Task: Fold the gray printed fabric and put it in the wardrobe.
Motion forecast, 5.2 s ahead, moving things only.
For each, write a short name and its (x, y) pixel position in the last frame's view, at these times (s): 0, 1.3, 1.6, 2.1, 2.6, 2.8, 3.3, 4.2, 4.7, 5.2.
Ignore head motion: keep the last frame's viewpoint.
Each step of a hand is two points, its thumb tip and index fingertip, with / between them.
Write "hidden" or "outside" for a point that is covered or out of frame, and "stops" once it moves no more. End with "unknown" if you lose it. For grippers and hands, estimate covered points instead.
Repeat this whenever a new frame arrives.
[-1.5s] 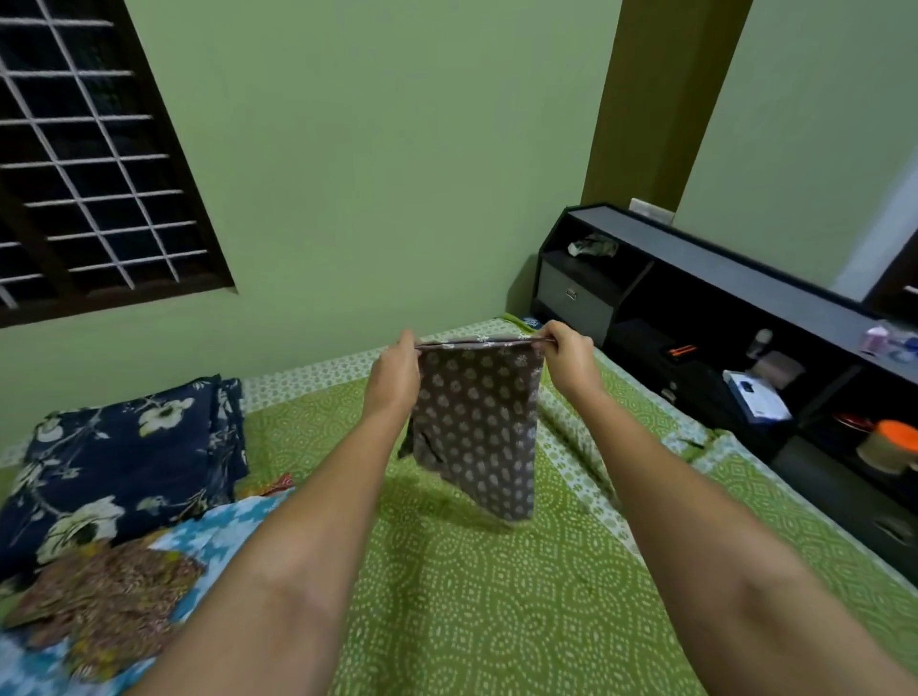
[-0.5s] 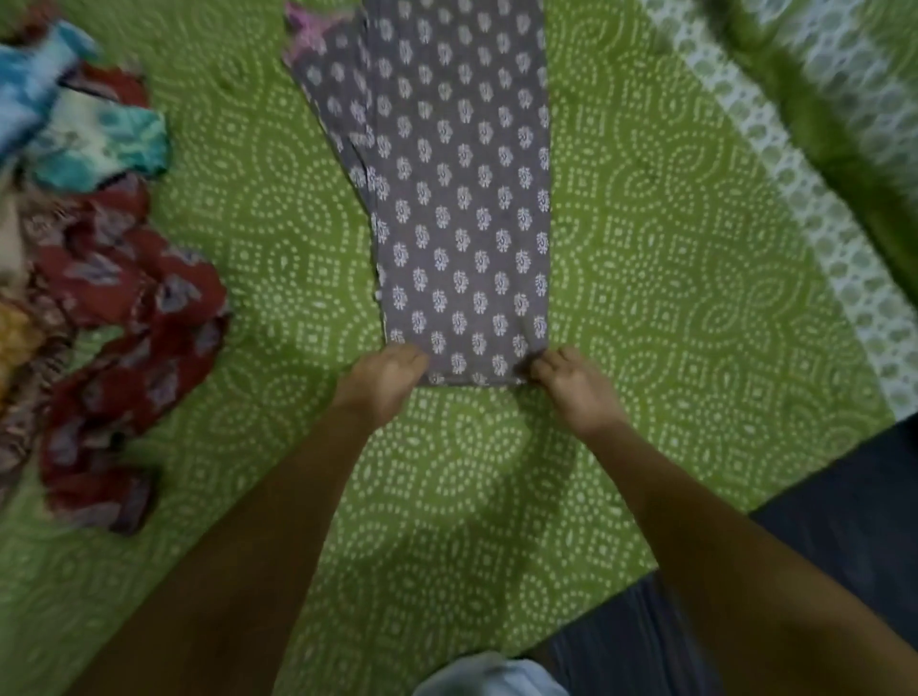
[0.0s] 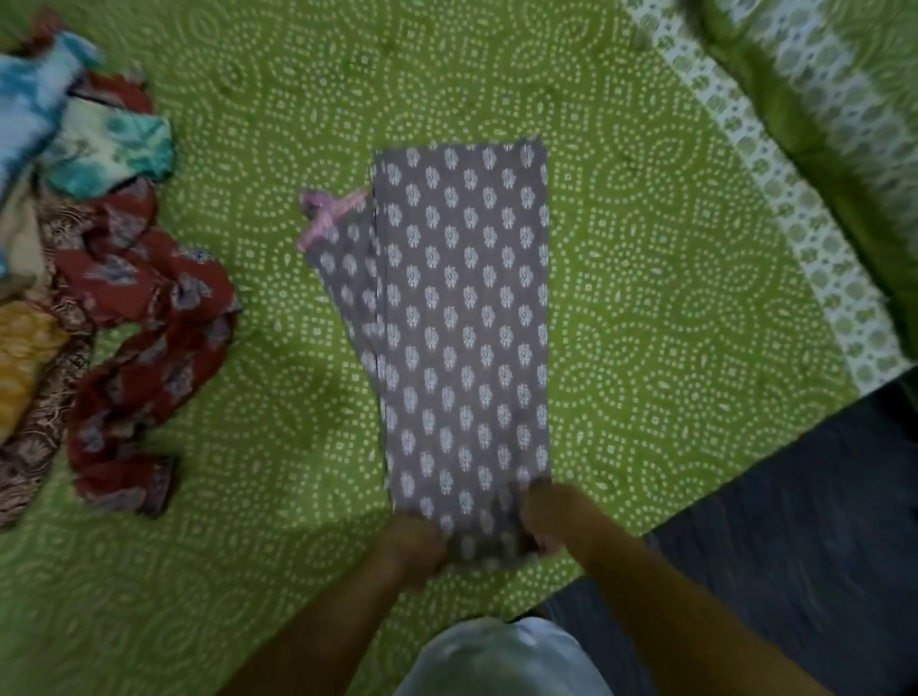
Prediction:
gray printed fabric: (462, 344) (467, 366) (467, 373) (463, 376) (436, 385) (417, 387) (435, 382) (397, 391) (424, 394) (431, 388)
left hand: (417, 572)/(423, 547) (444, 461)/(420, 414) (352, 301)/(344, 333) (213, 340)/(213, 359) (202, 397)/(196, 425) (191, 361)/(209, 371) (252, 404)/(244, 358) (217, 473)/(204, 460) (169, 475)/(189, 469) (173, 472)/(166, 465)
right hand: (525, 513)/(530, 500) (508, 431)/(531, 393) (488, 383)/(501, 366) (481, 385)/(504, 371) (263, 439)/(288, 369) (260, 370)/(275, 326) (329, 318)/(317, 329) (237, 365)/(236, 403) (205, 513)/(171, 470) (310, 491)/(279, 459)

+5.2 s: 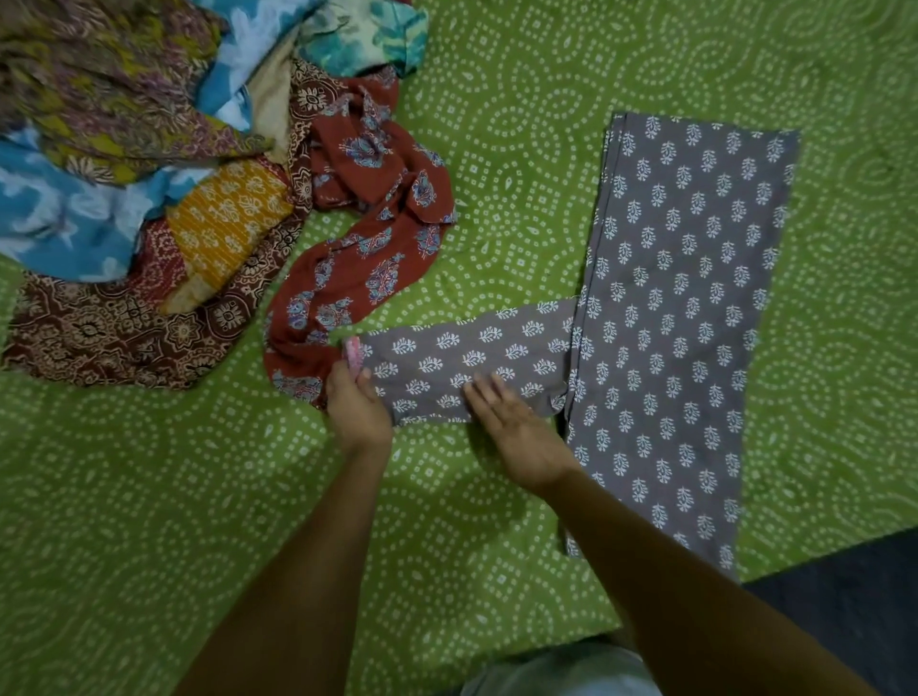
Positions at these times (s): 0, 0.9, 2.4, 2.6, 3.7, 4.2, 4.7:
gray printed fabric: (667, 342) (679, 343) (663, 324) (681, 272) (670, 312) (660, 307) (683, 251)
left hand: (359, 371)/(347, 363) (682, 399)/(632, 339) (592, 423)/(609, 404) (584, 339)/(594, 364) (613, 328)/(601, 300) (560, 372)/(630, 344) (635, 284)/(621, 277)
right hand: (502, 422)/(469, 382) (728, 383)/(739, 402) (711, 456)/(680, 433) (725, 360)/(708, 372) (738, 365)/(753, 363) (714, 380)/(665, 357) (735, 299)/(720, 303)

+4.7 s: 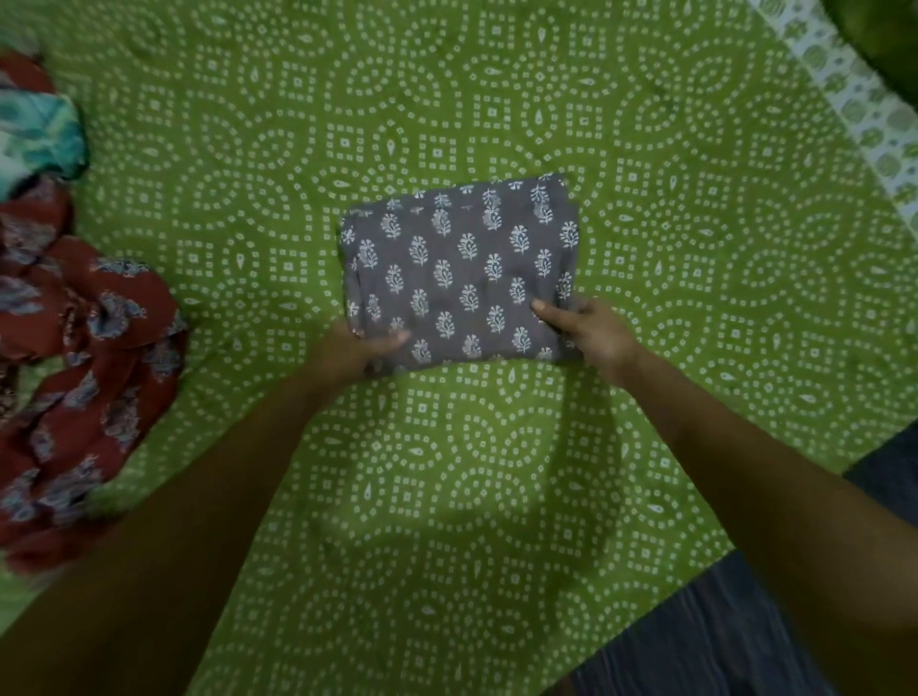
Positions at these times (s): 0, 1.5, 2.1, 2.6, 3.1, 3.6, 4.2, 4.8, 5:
gray printed fabric: (460, 276) (463, 331) (456, 340) hidden hidden hidden hidden hidden hidden
left hand: (411, 335)/(407, 324) (451, 273)/(413, 229) (364, 410)/(300, 367) unknown
right hand: (535, 311)/(528, 316) (480, 273)/(508, 225) (506, 351)/(502, 326) unknown

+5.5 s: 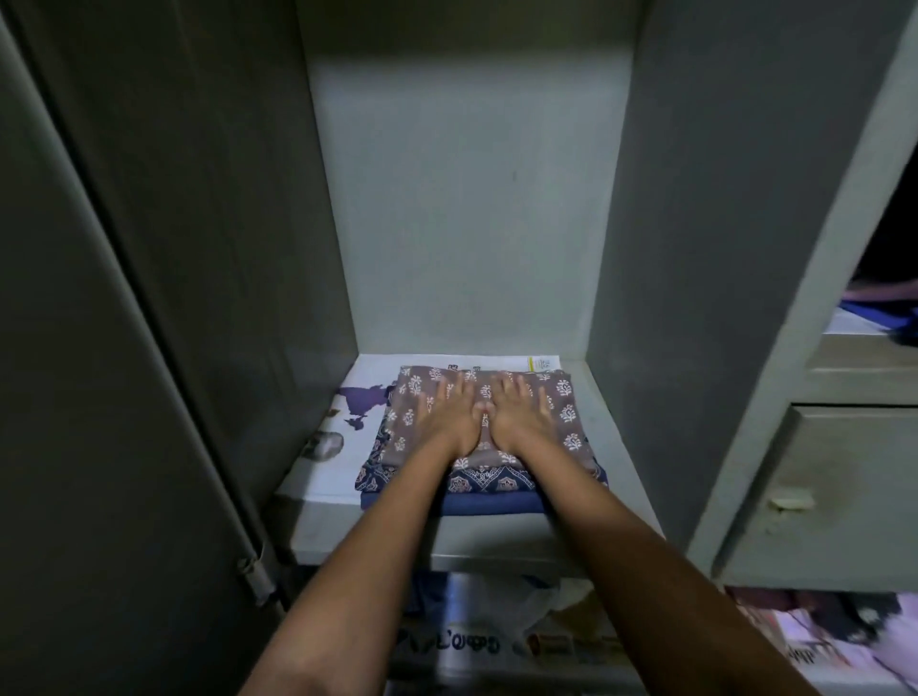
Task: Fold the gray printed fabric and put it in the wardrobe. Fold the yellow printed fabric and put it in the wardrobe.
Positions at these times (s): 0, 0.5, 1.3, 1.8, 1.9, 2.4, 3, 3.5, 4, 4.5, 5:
left hand: (484, 397)/(468, 371) (419, 360)/(377, 362) (702, 659)/(642, 565) unknown
right hand: (487, 397)/(497, 371) (539, 382)/(579, 383) outside unknown

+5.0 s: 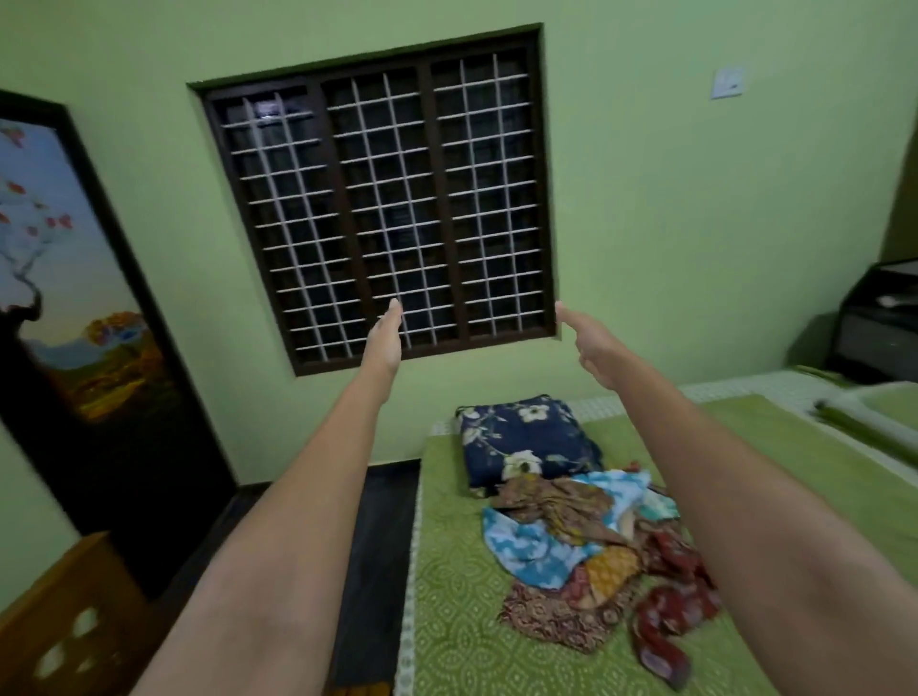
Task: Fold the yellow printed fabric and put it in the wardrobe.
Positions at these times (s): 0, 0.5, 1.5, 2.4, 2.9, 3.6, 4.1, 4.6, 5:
yellow and brown floral fabric: (556, 505) (556, 505) (552, 504) (544, 415) (562, 459) (576, 421) (556, 447) (601, 456) (624, 469)
left hand: (398, 301)/(400, 313) (475, 352)/(469, 361) (552, 579)/(536, 552) (551, 418)/(542, 409) (539, 337)/(560, 354) (560, 358)/(554, 346) (483, 366)/(473, 378) (597, 377)/(610, 390) (565, 336)/(614, 368)
right hand: (557, 306)/(565, 314) (613, 372)/(626, 383) (579, 544)/(589, 529) (548, 301)/(552, 305) (558, 345)/(563, 357) (567, 329)/(572, 337) (656, 452)/(651, 445) (612, 335)/(593, 316) (615, 338)/(600, 380)

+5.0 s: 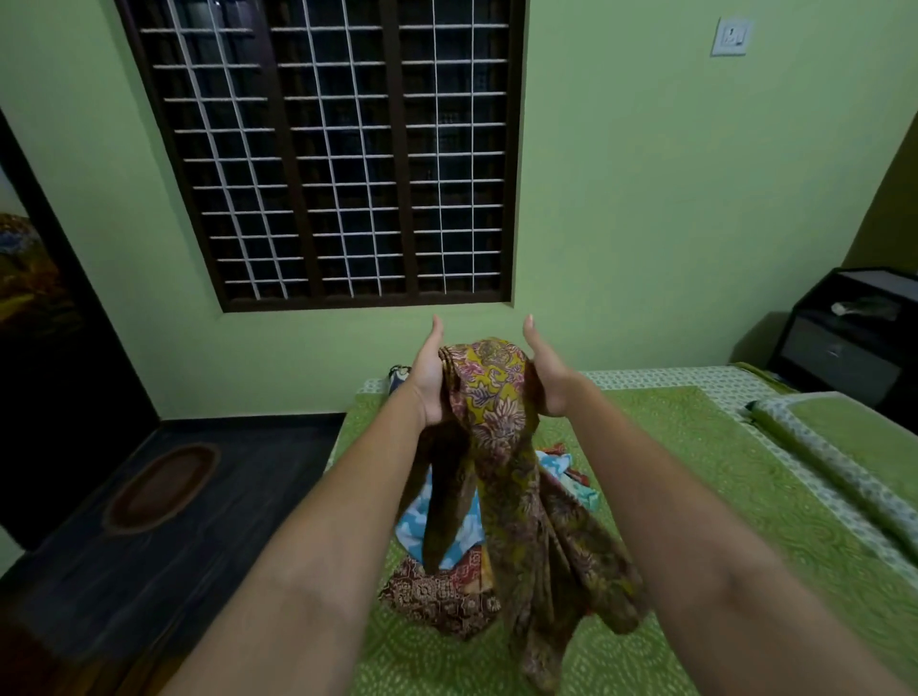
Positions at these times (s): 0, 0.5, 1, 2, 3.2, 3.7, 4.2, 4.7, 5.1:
yellow and brown floral fabric: (502, 474) (458, 467) (453, 488) (454, 512) (468, 479) (466, 424) (496, 354) (499, 401) (459, 372)
left hand: (439, 316)/(499, 361) (430, 365)/(446, 378) (359, 413)/(358, 428) (299, 383)/(301, 412) (326, 374)/(317, 376) (305, 303)/(305, 299) (495, 213)/(490, 197) (493, 229)/(501, 225) (429, 204)/(436, 208)
right hand: (505, 325)/(483, 372) (487, 326)/(479, 346) (544, 352)/(534, 372) (580, 356)/(586, 377) (597, 351)/(605, 361) (621, 286)/(615, 288) (510, 189)/(510, 192) (495, 234)/(505, 228) (493, 360)/(510, 359)

